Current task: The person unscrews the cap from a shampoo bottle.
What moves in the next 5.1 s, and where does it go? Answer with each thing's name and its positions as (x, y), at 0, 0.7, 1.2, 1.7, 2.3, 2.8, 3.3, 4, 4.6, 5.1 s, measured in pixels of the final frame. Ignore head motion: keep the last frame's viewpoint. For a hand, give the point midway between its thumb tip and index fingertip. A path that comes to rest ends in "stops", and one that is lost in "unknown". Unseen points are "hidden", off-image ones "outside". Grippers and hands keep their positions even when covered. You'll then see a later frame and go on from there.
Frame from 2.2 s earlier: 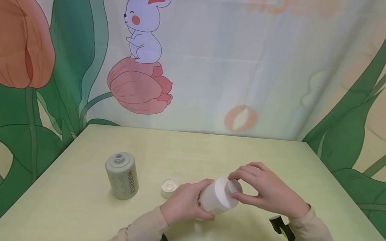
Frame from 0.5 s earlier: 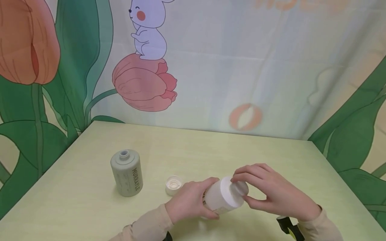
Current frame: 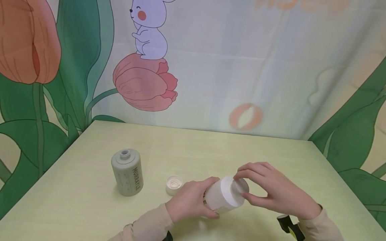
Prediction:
white shampoo bottle: (221, 196) (221, 195) (221, 195) (221, 196) (221, 195) (221, 195) (221, 195) (222, 194) (221, 192) (233, 183)
small silver bottle cap: (240, 187) (240, 187) (240, 187) (240, 186) (241, 186) (240, 186) (240, 186) (240, 187) (250, 179) (300, 175)
left hand: (213, 192) (214, 192) (214, 192) (213, 192) (214, 192) (214, 192) (214, 191) (213, 191) (213, 190) (227, 181)
right hand: (229, 179) (228, 181) (230, 179) (230, 178) (230, 179) (231, 179) (230, 177) (225, 183) (239, 176) (278, 171)

